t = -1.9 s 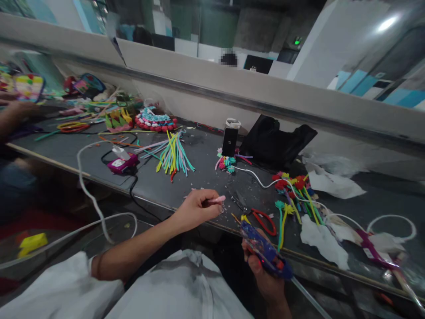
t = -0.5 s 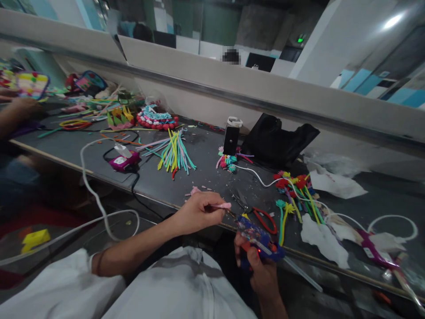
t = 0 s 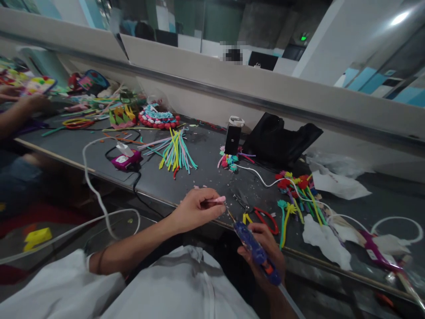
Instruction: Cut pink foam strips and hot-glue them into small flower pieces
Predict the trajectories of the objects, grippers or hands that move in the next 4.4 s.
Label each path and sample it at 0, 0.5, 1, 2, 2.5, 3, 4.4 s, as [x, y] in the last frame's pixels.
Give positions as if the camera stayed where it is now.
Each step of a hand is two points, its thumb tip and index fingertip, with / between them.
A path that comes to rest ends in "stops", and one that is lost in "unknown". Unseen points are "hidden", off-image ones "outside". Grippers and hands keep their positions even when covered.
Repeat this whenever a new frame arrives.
blue hot glue gun: [254, 249] [247, 253] [245, 253] [241, 249] [262, 242] [258, 239] [213, 202]
pink foam strip with rolled tip: [219, 200] [221, 210] [220, 211] [219, 208] [210, 193] [221, 200] hidden
left hand: [226, 208]/[215, 213] [226, 220]/[220, 221] [221, 221]/[217, 225] [217, 212]/[207, 218] [212, 196]/[199, 206] [226, 209]/[223, 212] [218, 215]/[221, 205]
right hand: [241, 244]/[242, 240] [255, 239]/[244, 232] [252, 247]/[242, 232] [244, 252]/[237, 232] [242, 245]/[240, 241] [240, 245]/[235, 247] [215, 224]/[228, 197]

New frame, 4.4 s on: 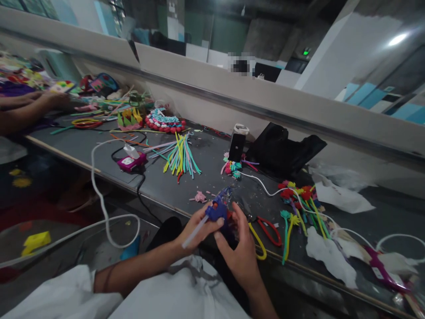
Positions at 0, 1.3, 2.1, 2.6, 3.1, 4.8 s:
blue hot glue gun: [219, 209] [215, 215] [211, 221] [211, 226] hidden [230, 215]
left hand: [224, 222]/[227, 212] [217, 232]/[218, 224] [207, 237]/[210, 226] [207, 230]/[204, 229] unknown
right hand: [220, 231]/[234, 204] [236, 217]/[233, 218] [250, 219]/[247, 217] [243, 229]/[239, 230] [258, 218]/[258, 224] [215, 241]/[226, 215]

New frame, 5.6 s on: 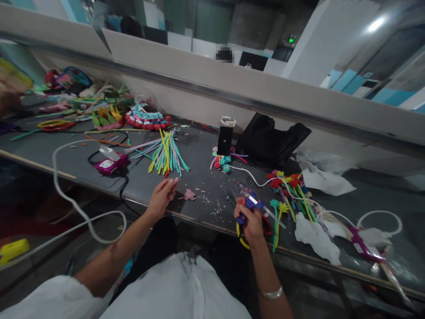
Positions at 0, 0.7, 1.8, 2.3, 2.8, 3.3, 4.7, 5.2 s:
blue hot glue gun: [250, 203] [242, 203] [231, 214] [245, 209] [251, 208] [242, 212] [232, 213] [232, 215]
pink foam strip with rolled tip: [175, 181] [187, 187] [218, 214] [194, 226] [187, 227] [215, 209] [212, 203] [211, 202]
left hand: [176, 179]/[177, 184] [199, 195]/[197, 195] [216, 219]/[219, 219] [193, 227]/[193, 234] [192, 231]/[185, 234] [220, 215]/[219, 217] [225, 210]/[218, 214] [223, 212]/[214, 214]
right hand: [240, 204]/[239, 201] [232, 208]/[232, 204] [220, 222]/[220, 215] [234, 210]/[233, 207] [242, 208]/[239, 206] [231, 216]/[230, 213] [220, 224]/[219, 216] [220, 225]/[218, 217]

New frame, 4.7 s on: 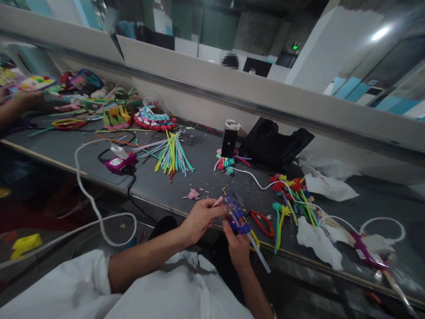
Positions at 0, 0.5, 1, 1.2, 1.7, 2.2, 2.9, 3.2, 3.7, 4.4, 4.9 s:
blue hot glue gun: [236, 213] [236, 214] [238, 217] [238, 216] [237, 218] [236, 217] [244, 214] [255, 212] [255, 209] [259, 211] [257, 212]
pink foam strip with rolled tip: [218, 202] [217, 200] [221, 204] [220, 204] [218, 204] [216, 203] [218, 206] [210, 213] [211, 215] [219, 211] [218, 217]
left hand: [230, 209]/[223, 213] [228, 211]/[219, 212] [231, 210]/[226, 215] [231, 210]/[227, 215] [230, 210]/[224, 217] [228, 209]/[221, 217] [222, 207]/[215, 219] [219, 217]/[208, 225] [219, 219]/[209, 229] [218, 212]/[219, 221] [219, 217]/[218, 223]
right hand: [224, 223]/[223, 215] [224, 223]/[222, 216] [226, 223]/[223, 228] [224, 224]/[222, 223] [223, 226]/[223, 216] [223, 225]/[220, 217] [233, 220]/[231, 216] [245, 212]/[242, 209] stops

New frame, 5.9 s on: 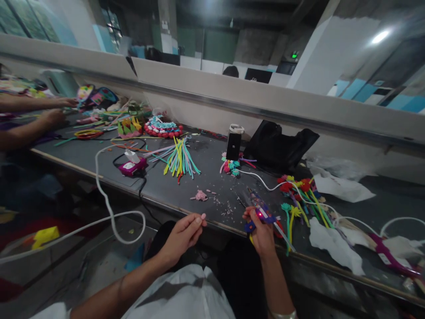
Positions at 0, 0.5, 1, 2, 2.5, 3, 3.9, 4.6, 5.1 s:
blue hot glue gun: [262, 212] [260, 214] [256, 209] [246, 196] [243, 196] [248, 197] [245, 201] [247, 206] [249, 206]
pink foam strip with rolled tip: [203, 216] [208, 223] [218, 198] [217, 178] [215, 178] [221, 180] stops
left hand: [204, 217]/[205, 227] [209, 226]/[210, 228] [220, 200]/[216, 204] [218, 176]/[218, 182] [216, 176]/[215, 182] [221, 180]/[220, 183] [221, 179]/[220, 185] stops
right hand: [252, 211]/[250, 209] [250, 212]/[249, 209] [248, 211]/[247, 208] [238, 197]/[235, 203] [236, 196]/[232, 204] [241, 197]/[236, 202] [233, 203]/[235, 208] [234, 209]/[238, 207] [237, 206]/[240, 209]

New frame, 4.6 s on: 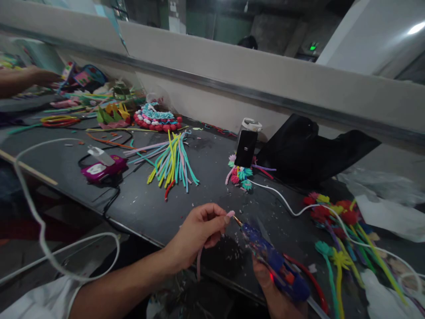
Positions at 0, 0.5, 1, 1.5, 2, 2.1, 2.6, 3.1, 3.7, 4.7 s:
blue hot glue gun: [274, 260] [278, 261] [279, 246] [280, 247] [275, 253] [275, 253] [277, 252] [277, 253] [279, 255] [301, 257]
pink foam strip with rolled tip: [230, 214] [230, 215] [233, 219] [205, 209] [207, 211] [207, 211] [208, 212] [213, 213] [214, 213] [210, 213]
left hand: [235, 215]/[227, 222] [233, 216]/[227, 222] [234, 223]/[229, 228] [236, 218]/[232, 219] [238, 222]/[233, 223] [237, 222]/[231, 224] [235, 226]/[230, 228] [235, 228]/[232, 225] [235, 229]/[234, 225] [231, 226]/[223, 230]
right hand: [252, 266]/[255, 253] [258, 263]/[257, 257] [262, 248]/[257, 249] [274, 248]/[261, 254] [263, 254]/[251, 257] [263, 254]/[250, 257] [267, 252]/[255, 256] [268, 251]/[258, 258] [268, 252]/[258, 259] [288, 253]/[277, 257]

